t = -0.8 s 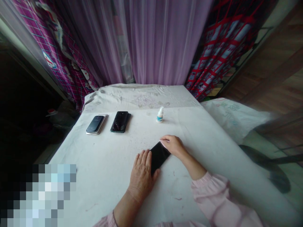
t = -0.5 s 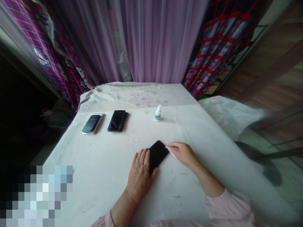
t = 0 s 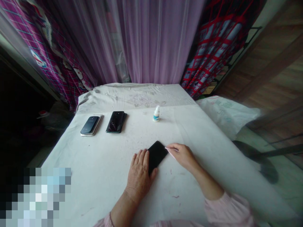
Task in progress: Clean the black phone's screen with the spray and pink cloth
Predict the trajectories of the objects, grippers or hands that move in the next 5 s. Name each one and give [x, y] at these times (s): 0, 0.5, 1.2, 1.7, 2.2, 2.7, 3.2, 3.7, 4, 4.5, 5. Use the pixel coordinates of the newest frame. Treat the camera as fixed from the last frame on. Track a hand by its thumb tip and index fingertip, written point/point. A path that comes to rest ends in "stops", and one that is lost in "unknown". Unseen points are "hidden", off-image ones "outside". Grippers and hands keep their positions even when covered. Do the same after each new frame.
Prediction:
black smartphone: [155, 158] [156, 159] [154, 162] [154, 162] [152, 163] [153, 158] [151, 149] [152, 142] stops
small pink cloth: [169, 151] [184, 155] [169, 151] [156, 156] [155, 146] [153, 143] [152, 140] [158, 135] [153, 135] hidden hidden
left hand: [153, 167]/[149, 152] [142, 159]/[152, 153] [151, 180]/[157, 161] [159, 179]/[147, 157] [155, 182]/[142, 160] [146, 180]/[143, 157] [150, 159]/[144, 142] [147, 151]/[144, 136] stops
right hand: [167, 149]/[164, 150] [178, 146]/[175, 144] [165, 143]/[164, 144] [160, 159]/[151, 157] [158, 147]/[152, 145] [150, 155]/[144, 156] [154, 141]/[149, 141] [160, 135]/[155, 135] [156, 135]/[151, 135] [153, 135]/[148, 135] [158, 134]/[153, 134]

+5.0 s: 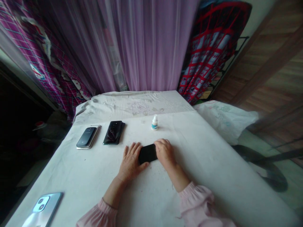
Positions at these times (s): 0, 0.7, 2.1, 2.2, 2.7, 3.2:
small pink cloth: hidden hidden [169, 153] [167, 154] [154, 159] [160, 157]
right hand: [157, 144]/[152, 144] [154, 148]/[150, 147] [173, 155]/[167, 156] [171, 155]/[165, 157] [158, 160]/[153, 163] [163, 157]/[158, 161]

